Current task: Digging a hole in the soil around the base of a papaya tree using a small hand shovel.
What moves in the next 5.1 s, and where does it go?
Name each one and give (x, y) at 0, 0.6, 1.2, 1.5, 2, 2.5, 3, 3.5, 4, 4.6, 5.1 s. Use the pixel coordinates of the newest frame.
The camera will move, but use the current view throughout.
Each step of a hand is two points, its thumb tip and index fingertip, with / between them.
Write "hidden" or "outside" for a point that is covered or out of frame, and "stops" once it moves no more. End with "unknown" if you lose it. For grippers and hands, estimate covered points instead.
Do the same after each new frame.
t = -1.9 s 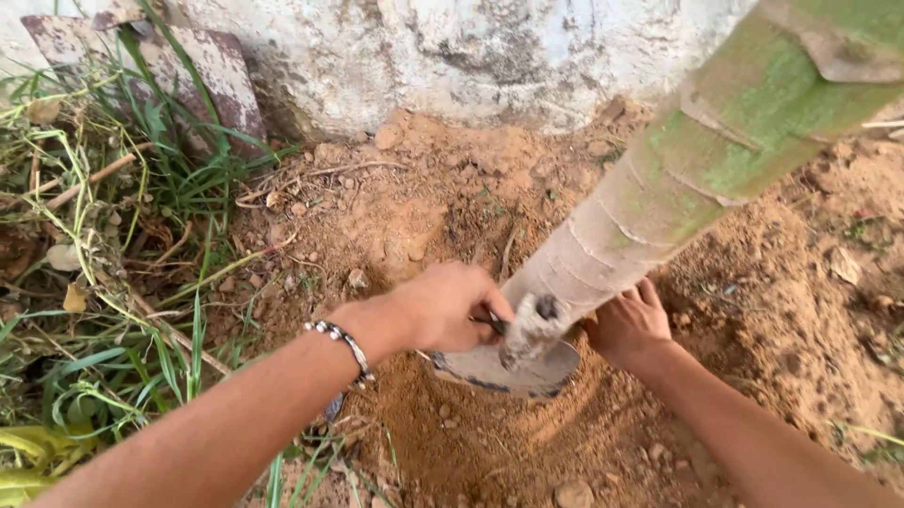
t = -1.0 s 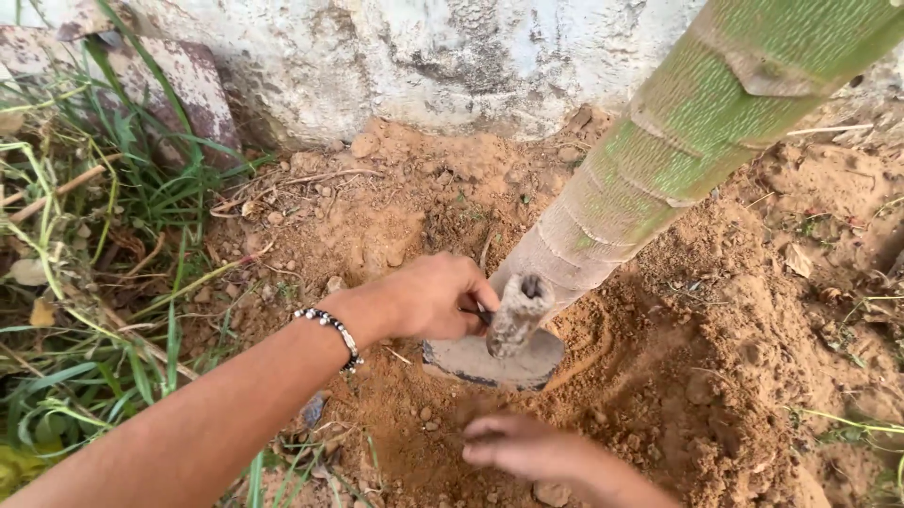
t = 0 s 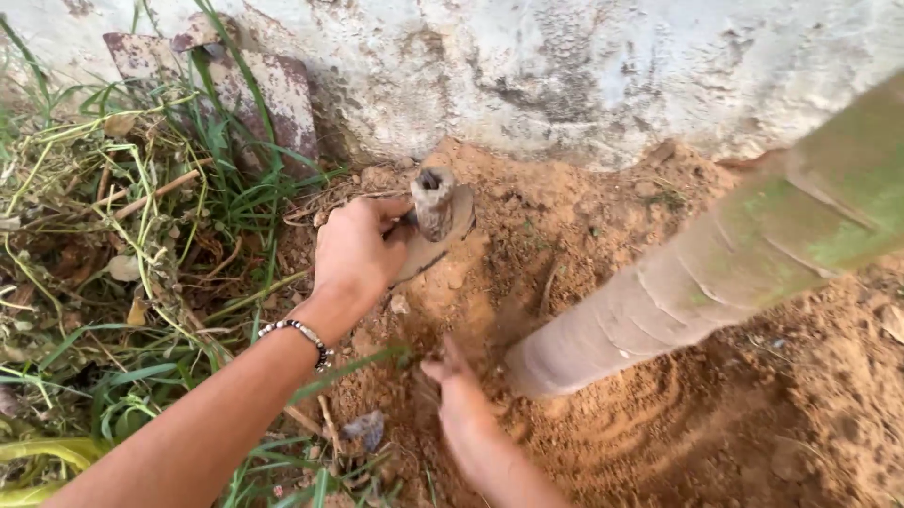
small hand shovel with wooden handle: (435, 226) (411, 230) (412, 229) (431, 238) (452, 263) (506, 230) (520, 247) (529, 245) (498, 264) (489, 270) (493, 270)
left hand: (404, 238)/(407, 216) (385, 238)/(385, 220) (387, 234)/(386, 218) (387, 237)/(403, 218) (437, 250)/(438, 248) (447, 220)/(450, 201) (434, 202)/(422, 213) (428, 210)/(407, 222) (417, 222)/(411, 218) (414, 247)/(407, 233) (405, 255)/(395, 246)
right hand: (425, 369)/(448, 340) (437, 307)/(482, 278) (388, 411)/(396, 374) (443, 327)/(514, 256) (397, 243)/(412, 236) (463, 176)/(472, 174) (510, 193)/(515, 179) (513, 196)/(514, 180) (478, 220)/(471, 211) (459, 223)/(454, 219) (456, 232)/(453, 234)

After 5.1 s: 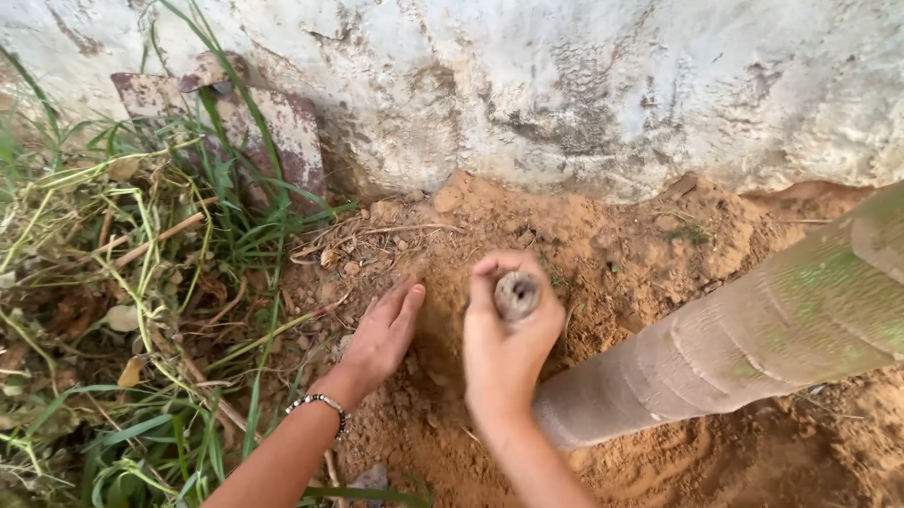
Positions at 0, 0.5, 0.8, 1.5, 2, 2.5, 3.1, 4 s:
small hand shovel with wooden handle: (513, 310) (497, 321) (479, 414) (479, 454) (563, 449) (595, 433) stops
left hand: (418, 290)/(406, 277) (414, 309)/(397, 296) (422, 353)/(387, 325) (397, 374)/(369, 348) (397, 370)/(372, 346) (407, 372)/(372, 347) (405, 389)/(382, 358) (435, 472)/(389, 421)
right hand: (474, 273)/(471, 278) (487, 292)/(485, 298) (444, 383)/(437, 395) (444, 466)/(440, 504) (524, 397)/(513, 381) (511, 372)/(492, 357) (417, 447)/(429, 409) outside/(448, 465)

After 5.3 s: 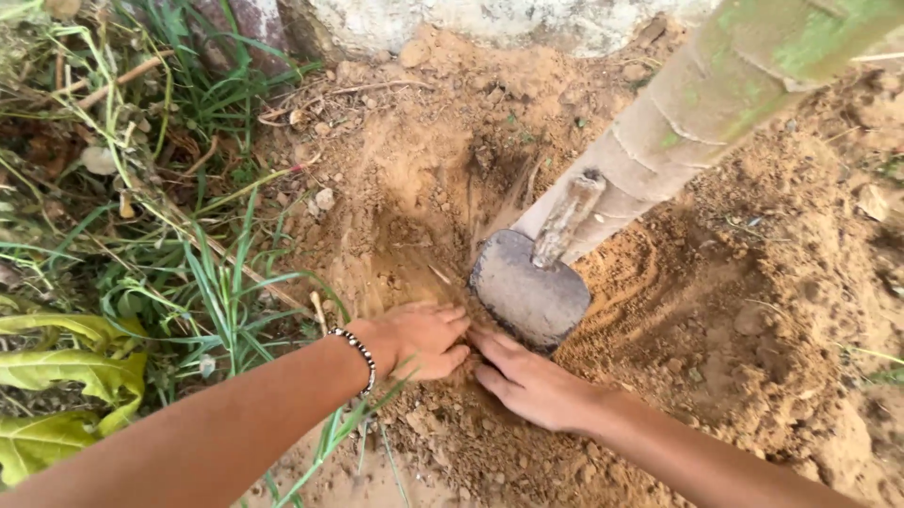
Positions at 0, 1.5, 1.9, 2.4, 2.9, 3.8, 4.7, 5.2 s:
left hand: (464, 348)/(465, 313) (645, 338)/(645, 307) (697, 320)/(647, 294) (781, 307)/(726, 286) (803, 261)/(742, 238) (632, 347)/(623, 319) (627, 306)/(660, 270) (633, 281)/(645, 274)
right hand: (487, 367)/(473, 331) (772, 328)/(752, 335) (727, 339)/(702, 316) (808, 295)/(808, 265) (804, 288)/(839, 258) (699, 344)/(668, 295) (618, 358)/(587, 356) (586, 382)/(585, 354)

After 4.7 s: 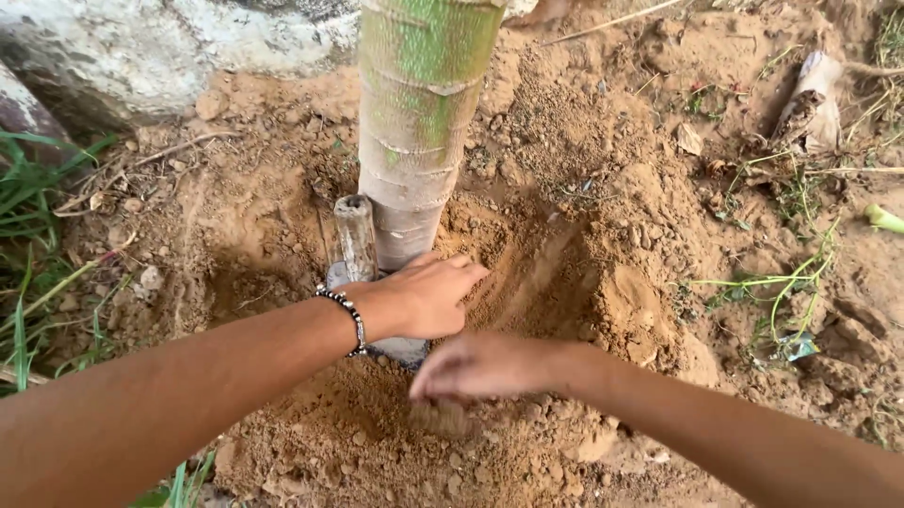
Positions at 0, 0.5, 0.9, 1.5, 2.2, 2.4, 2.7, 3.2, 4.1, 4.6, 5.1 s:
small hand shovel with wooden handle: (364, 282) (364, 282) (364, 282) (316, 303) (237, 272) (242, 272) (241, 261) (228, 241) (253, 236) stops
left hand: (444, 322)/(478, 272) (431, 300)/(440, 288) (357, 328)/(327, 294) (299, 264)/(276, 260) (212, 215)/(183, 226) (221, 220)/(197, 250) (223, 217)/(206, 259) (203, 201)/(192, 223) (233, 207)/(214, 210) (217, 249)/(197, 233) (119, 294)/(99, 284)
right hand: (424, 387)/(416, 386) (413, 418)/(426, 380) (417, 371)/(421, 315) (400, 422)/(371, 406) (391, 451)/(372, 442) (452, 459)/(431, 469) (399, 396)/(404, 355) (307, 406)/(320, 354) outside/(277, 458) (191, 486)/(213, 399) (134, 497)/(150, 405)

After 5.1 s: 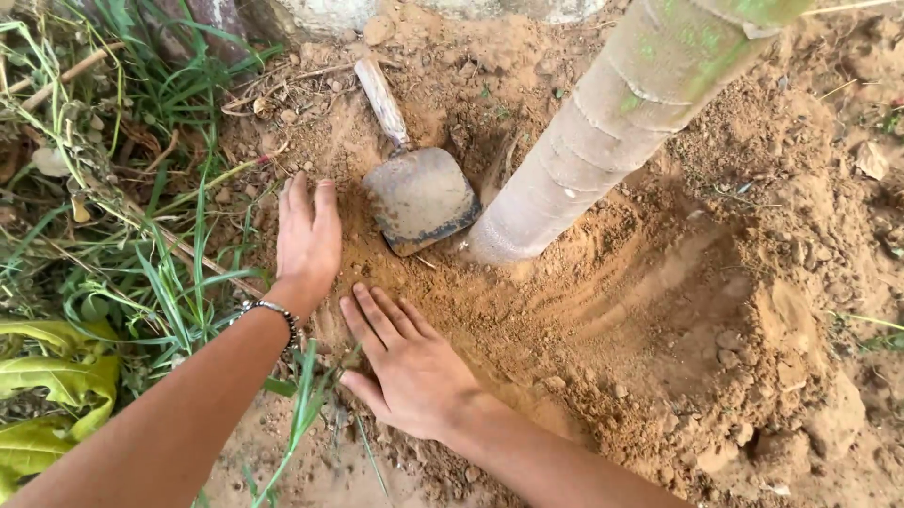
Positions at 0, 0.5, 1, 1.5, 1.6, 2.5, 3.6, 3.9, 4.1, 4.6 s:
left hand: (327, 182)/(298, 171) (329, 203)/(311, 190) (350, 232)/(313, 194) (393, 252)/(363, 199) (414, 263)/(391, 211) (601, 307)/(586, 297) (666, 304)/(657, 255) (747, 256)/(710, 217) (702, 274)/(655, 248) (710, 263)/(671, 226)
right hand: (337, 356)/(350, 283) (340, 307)/(364, 250) (359, 283)/(375, 244) (399, 317)/(411, 275) (422, 326)/(429, 283) (619, 337)/(619, 307) (739, 308)/(705, 261) (812, 256)/(772, 212) (768, 276)/(762, 232) (763, 267)/(775, 215)

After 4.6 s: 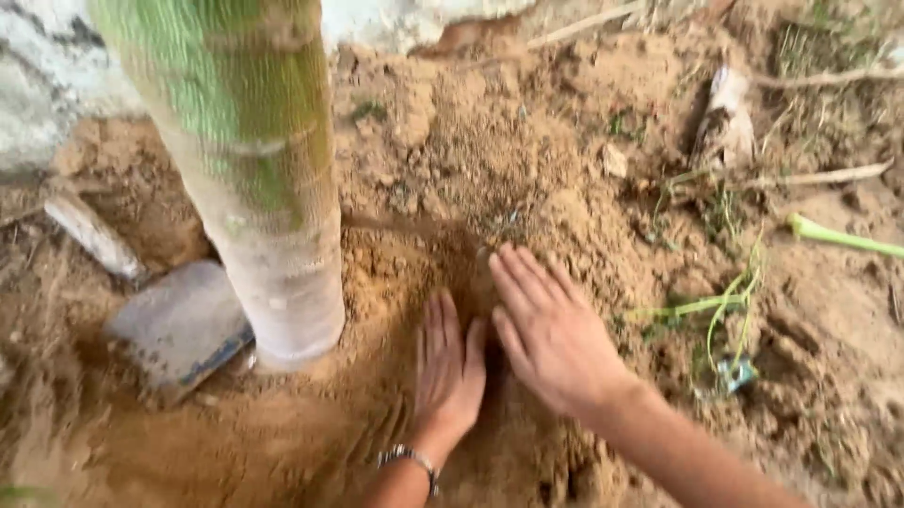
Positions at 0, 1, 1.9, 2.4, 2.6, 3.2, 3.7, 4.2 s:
small hand shovel with wooden handle: (158, 296) (158, 296) (158, 296) (158, 296) (158, 296) (160, 281) (138, 280) outside
left hand: (476, 323)/(443, 290) (401, 381)/(403, 333) (382, 385)/(380, 374) (208, 360)/(223, 354) (190, 312)/(112, 287) (173, 276)/(109, 289) (109, 254)/(72, 262) outside
right hand: (498, 328)/(498, 270) (464, 328)/(442, 300) (450, 326)/(434, 287) (340, 400)/(334, 376) (358, 389)/(347, 360) (333, 389)/(376, 323) (188, 460)/(209, 388) (93, 443)/(133, 380)

